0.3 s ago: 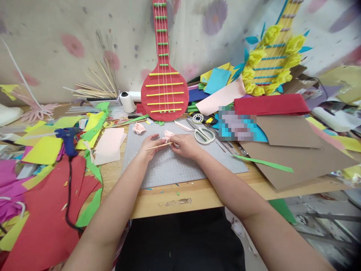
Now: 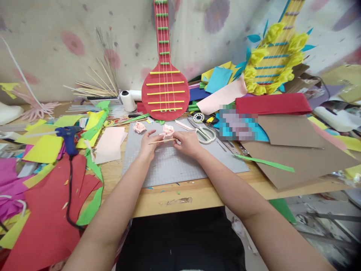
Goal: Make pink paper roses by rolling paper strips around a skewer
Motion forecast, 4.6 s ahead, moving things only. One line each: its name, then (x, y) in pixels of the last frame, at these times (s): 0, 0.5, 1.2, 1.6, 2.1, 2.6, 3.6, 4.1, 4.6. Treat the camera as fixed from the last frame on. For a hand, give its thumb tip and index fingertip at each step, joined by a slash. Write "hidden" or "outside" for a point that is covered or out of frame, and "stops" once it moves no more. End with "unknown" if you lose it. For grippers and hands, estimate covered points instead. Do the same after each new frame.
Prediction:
pink paper rose: (168, 132) (159, 127) (160, 127) (160, 126) (158, 124) (158, 124) (155, 125) stops
left hand: (164, 135)/(156, 130) (156, 132)/(148, 131) (157, 134)/(150, 131) (155, 132)/(147, 131) (155, 133)/(146, 132) (154, 131)/(147, 131) (153, 131)/(148, 131) (154, 132)/(148, 131) (153, 131)/(144, 132)
right hand: (175, 142)/(173, 141) (170, 137)/(172, 140) (171, 138)/(173, 143) (169, 139)/(169, 144) (169, 140)/(170, 144) (168, 140)/(169, 142) (166, 140)/(169, 141) (169, 137)/(172, 142) (168, 137)/(170, 140)

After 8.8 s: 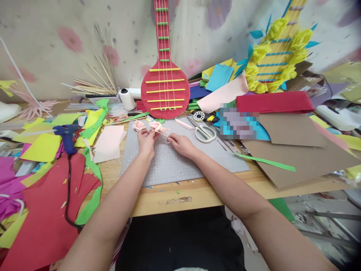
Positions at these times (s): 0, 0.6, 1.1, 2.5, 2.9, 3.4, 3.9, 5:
pink paper rose: (156, 126) (156, 126) (157, 125) (144, 123) (167, 132) (170, 133) (174, 129) (171, 127)
wooden skewer: (164, 135) (164, 135) (164, 134) (164, 134) (175, 121) (177, 123) (179, 120) (175, 121)
left hand: (154, 130)/(147, 130) (159, 132)/(148, 129) (157, 132)/(149, 130) (146, 129)/(139, 128) (165, 136)/(157, 131) (166, 135)/(160, 131) (170, 136)/(164, 134) (169, 138)/(161, 134)
right hand: (168, 139)/(167, 142) (168, 139)/(168, 143) (168, 138)/(167, 142) (176, 138)/(177, 138) (174, 129)/(174, 133) (172, 139)/(171, 133) (173, 135)/(175, 130) (170, 138)/(173, 131)

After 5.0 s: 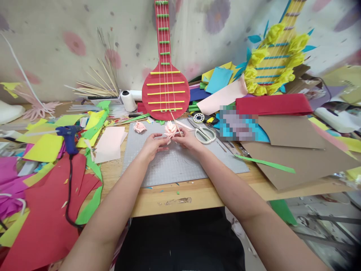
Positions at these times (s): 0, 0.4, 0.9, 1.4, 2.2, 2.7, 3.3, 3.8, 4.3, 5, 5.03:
pink paper rose: (171, 129) (172, 129) (175, 130) (174, 128) (174, 128) (163, 125) (166, 127) (164, 127) (164, 126) (161, 126) (161, 126)
wooden skewer: (175, 122) (177, 122) (182, 121) (181, 121) (179, 121) (171, 131) (170, 136) (169, 137) (167, 136) stops
left hand: (169, 140)/(162, 135) (170, 141)/(169, 138) (169, 136)/(168, 134) (167, 136)/(166, 133) (169, 135)/(164, 130) (159, 132)/(153, 130) (162, 135)/(155, 128) (161, 135)/(154, 129) (159, 133)/(151, 130) (156, 131)/(147, 133) (156, 131)/(147, 133)
right hand: (171, 139)/(173, 132) (172, 138)/(173, 131) (171, 140)/(174, 135) (170, 137)/(172, 132) (170, 136)/(172, 131) (175, 132)/(177, 136) (172, 136)/(176, 141) (171, 137)/(175, 142) (170, 137)/(171, 144) stops

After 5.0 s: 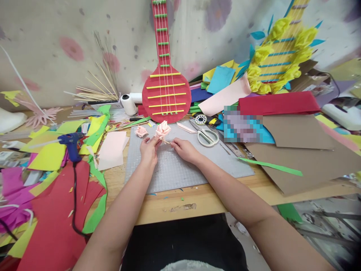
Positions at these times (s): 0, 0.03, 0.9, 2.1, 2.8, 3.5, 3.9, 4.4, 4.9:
wooden skewer: (167, 142) (167, 142) (170, 140) (170, 140) (171, 140) (176, 143) (177, 148) (177, 147) (177, 141)
right hand: (171, 144)/(171, 148) (171, 144)/(171, 148) (174, 141)/(174, 145) (173, 142)/(174, 147) (175, 141)/(177, 144) (170, 132)/(169, 126) (161, 135)/(155, 132) (161, 132)/(153, 129) (156, 126)/(150, 120)

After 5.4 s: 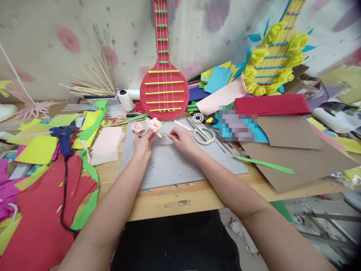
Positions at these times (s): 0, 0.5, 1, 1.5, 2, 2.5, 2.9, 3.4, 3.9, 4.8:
pink paper rose: (155, 126) (155, 129) (156, 130) (155, 131) (155, 129) (151, 127) (165, 131) stops
wooden skewer: (165, 133) (165, 137) (165, 137) (165, 137) (164, 139) (168, 126) (168, 123) (171, 122) stops
left hand: (152, 131)/(146, 129) (151, 133)/(141, 135) (151, 134)/(141, 135) (150, 132)/(141, 134) (150, 133)/(140, 133) (147, 132)/(145, 129) (160, 135)/(157, 133) (165, 138)/(154, 130) (166, 138)/(160, 129) (161, 134)/(154, 129)
right hand: (168, 136)/(170, 138) (169, 139)/(170, 142) (169, 138)/(172, 142) (168, 139)/(171, 142) (167, 142)/(168, 143) (171, 134)/(175, 134) (167, 133)/(171, 132) (170, 129)/(173, 131) (169, 129)/(174, 131) (168, 133)/(175, 126)

